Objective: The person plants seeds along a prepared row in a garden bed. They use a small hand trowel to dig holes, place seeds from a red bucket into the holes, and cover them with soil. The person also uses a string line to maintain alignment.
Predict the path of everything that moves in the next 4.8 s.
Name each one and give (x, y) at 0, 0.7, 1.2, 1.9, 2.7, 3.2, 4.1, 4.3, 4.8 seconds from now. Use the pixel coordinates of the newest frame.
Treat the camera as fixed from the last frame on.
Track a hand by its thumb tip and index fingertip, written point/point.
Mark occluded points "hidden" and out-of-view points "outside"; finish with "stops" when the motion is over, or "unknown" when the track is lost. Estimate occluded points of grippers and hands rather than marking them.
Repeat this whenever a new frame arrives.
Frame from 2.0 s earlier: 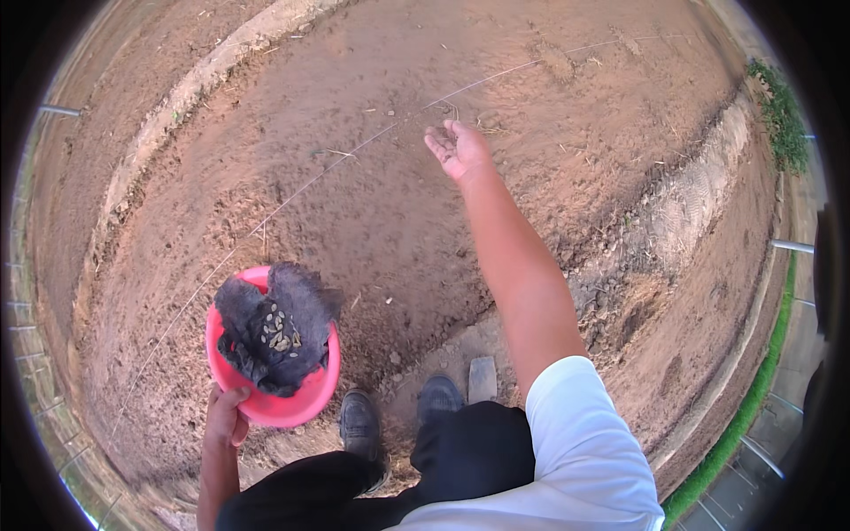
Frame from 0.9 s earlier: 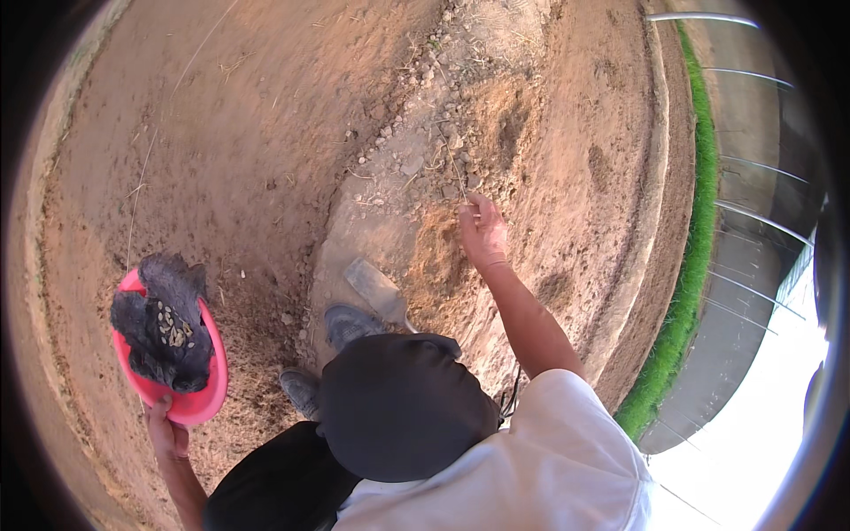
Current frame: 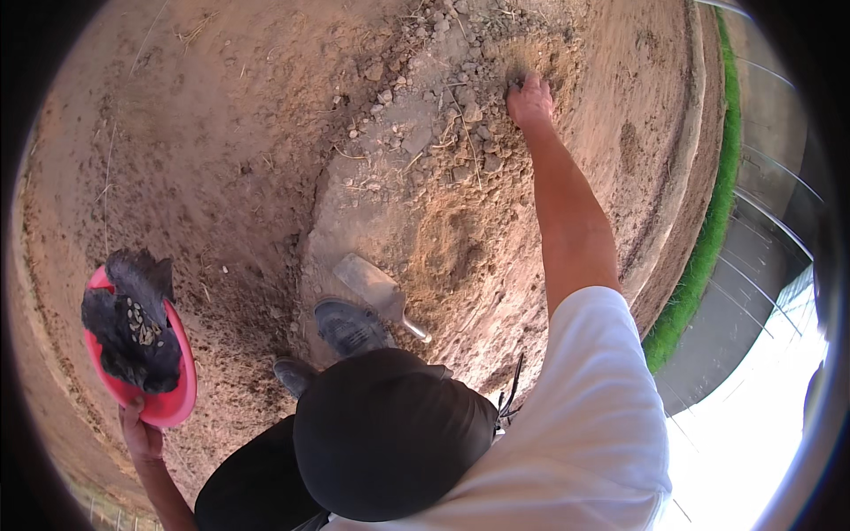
red plastic basin with dark cloth and seeds: (139, 345) (139, 338) (161, 375) (205, 432) (193, 417) (184, 398) (167, 368) (171, 353) (183, 366)
left hand: (137, 400)/(130, 371) (137, 395)/(129, 364) (164, 429)/(153, 407) (220, 476)/(211, 470) (205, 464)/(196, 456) (196, 451)/(186, 433) (174, 422)/(164, 395) (170, 407)/(161, 379) (184, 422)/(172, 398)
right hand: (512, 87)/(526, 77) (538, 86)/(535, 94) (318, 74)/(325, 80) (155, 75)/(157, 80) (165, 78)/(166, 76) (184, 36)/(200, 33) (503, 104)/(514, 109) (526, 105)/(535, 112) (289, 61)/(294, 69)

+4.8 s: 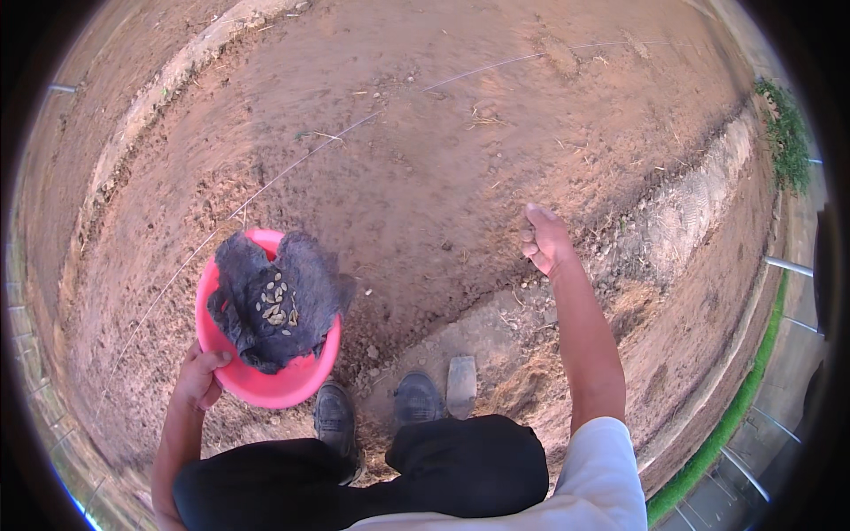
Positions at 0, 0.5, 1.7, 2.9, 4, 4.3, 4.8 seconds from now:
red plastic basin with dark cloth and seeds: (268, 320) (216, 350) (132, 419) (219, 336) (191, 502) (192, 485) (192, 485)
left hand: (225, 357)/(229, 329) (204, 397)/(204, 375) (231, 440)/(226, 427) (203, 366)/(203, 343) (270, 492)/(268, 489) (281, 502)/(291, 510) (211, 306)/(214, 304)
right hand: (527, 205)/(525, 213) (420, 131)/(421, 140) (253, 227)/(253, 233) (521, 372)/(535, 362) (543, 295)/(545, 296) (538, 297)/(541, 294) (540, 325)/(540, 327)

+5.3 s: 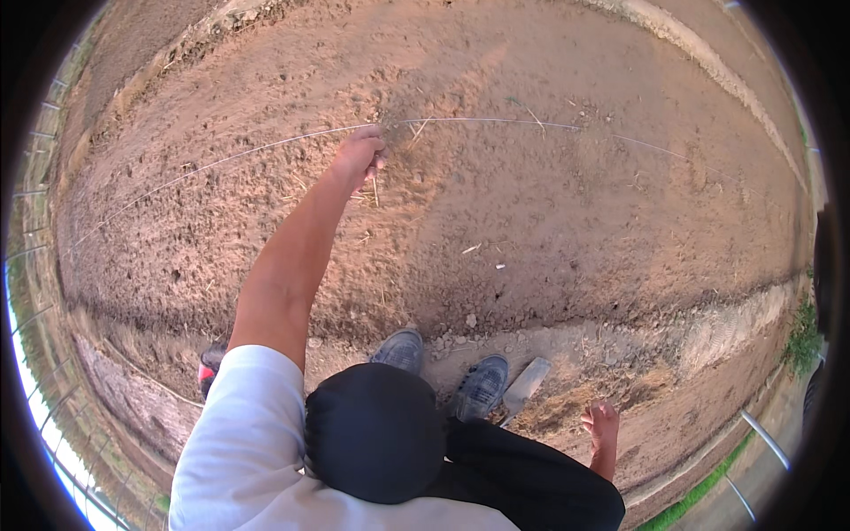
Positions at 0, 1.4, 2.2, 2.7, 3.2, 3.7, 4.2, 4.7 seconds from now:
left hand: (380, 144)/(377, 127) (439, 172)/(435, 173) (429, 245)/(413, 252) (456, 260)/(442, 271) (494, 226)/(521, 245) (427, 207)/(441, 216) (377, 124)/(379, 123) (359, 124)/(362, 123)
right hand: (593, 402)/(592, 406) (581, 406)/(579, 407) (541, 392)/(552, 393) (583, 388)/(578, 395) (505, 207)/(505, 216) (478, 219)/(486, 234) (637, 369)/(637, 385) (650, 371)/(649, 388)

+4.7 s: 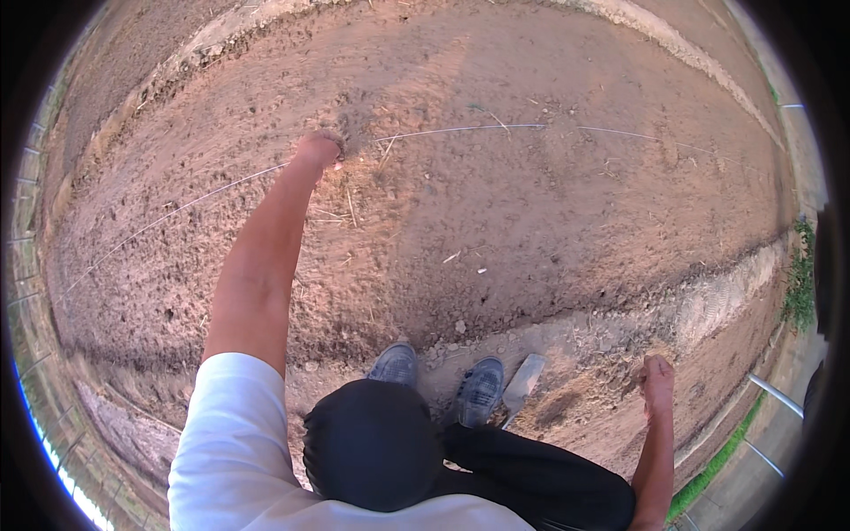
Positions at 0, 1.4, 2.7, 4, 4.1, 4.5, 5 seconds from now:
left hand: (335, 147)/(339, 145) (348, 144)/(353, 136) (480, 284)/(487, 286) (555, 119)/(554, 122) (551, 118)/(551, 121) (503, 177)/(498, 180) (346, 158)/(350, 156)
right hand: (647, 355)/(649, 371) (653, 365)/(654, 382) (557, 391)/(551, 396) (569, 378)/(571, 373) (567, 379)/(569, 374) (565, 378)/(566, 372) (586, 381)/(585, 378)

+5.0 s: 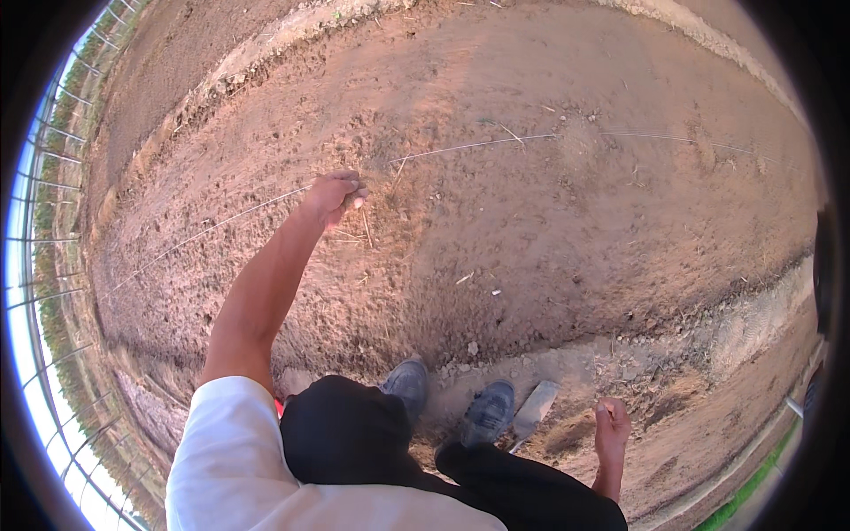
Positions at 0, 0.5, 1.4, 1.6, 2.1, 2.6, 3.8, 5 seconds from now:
small metal hand trowel: (533, 413) (533, 413) (533, 413) (533, 413) (533, 413) (533, 414) (642, 435) (691, 399)
left hand: (356, 182)/(360, 179) (346, 171)/(349, 167) (334, 177)/(338, 173) (358, 186)/(364, 183) (503, 315)/(505, 315) (580, 381)/(575, 357) (442, 286)/(436, 282) (413, 269)/(407, 266)
right hand: (599, 409)/(600, 405) (583, 408)/(584, 405) (579, 407)/(578, 403) (585, 402)/(586, 397) (565, 437)/(569, 439) (512, 438)/(515, 442) (627, 407)/(622, 409) (662, 407)/(667, 407)

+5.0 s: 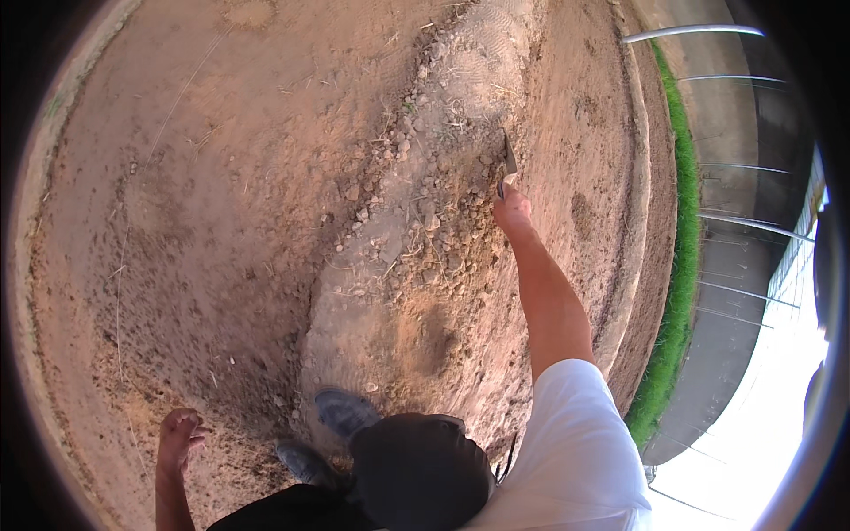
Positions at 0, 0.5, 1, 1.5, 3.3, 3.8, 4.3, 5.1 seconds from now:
small metal hand trowel: (507, 165) (426, 166) (441, 238) (487, 213) (487, 289) (468, 347) (482, 330) (448, 388)
right hand: (496, 198)/(503, 190) (418, 201)/(425, 197) (441, 274)/(444, 276) (480, 233)/(480, 242) (494, 306)/(483, 320) (446, 370)/(451, 374) (460, 357)/(466, 360) (483, 393)/(480, 390)

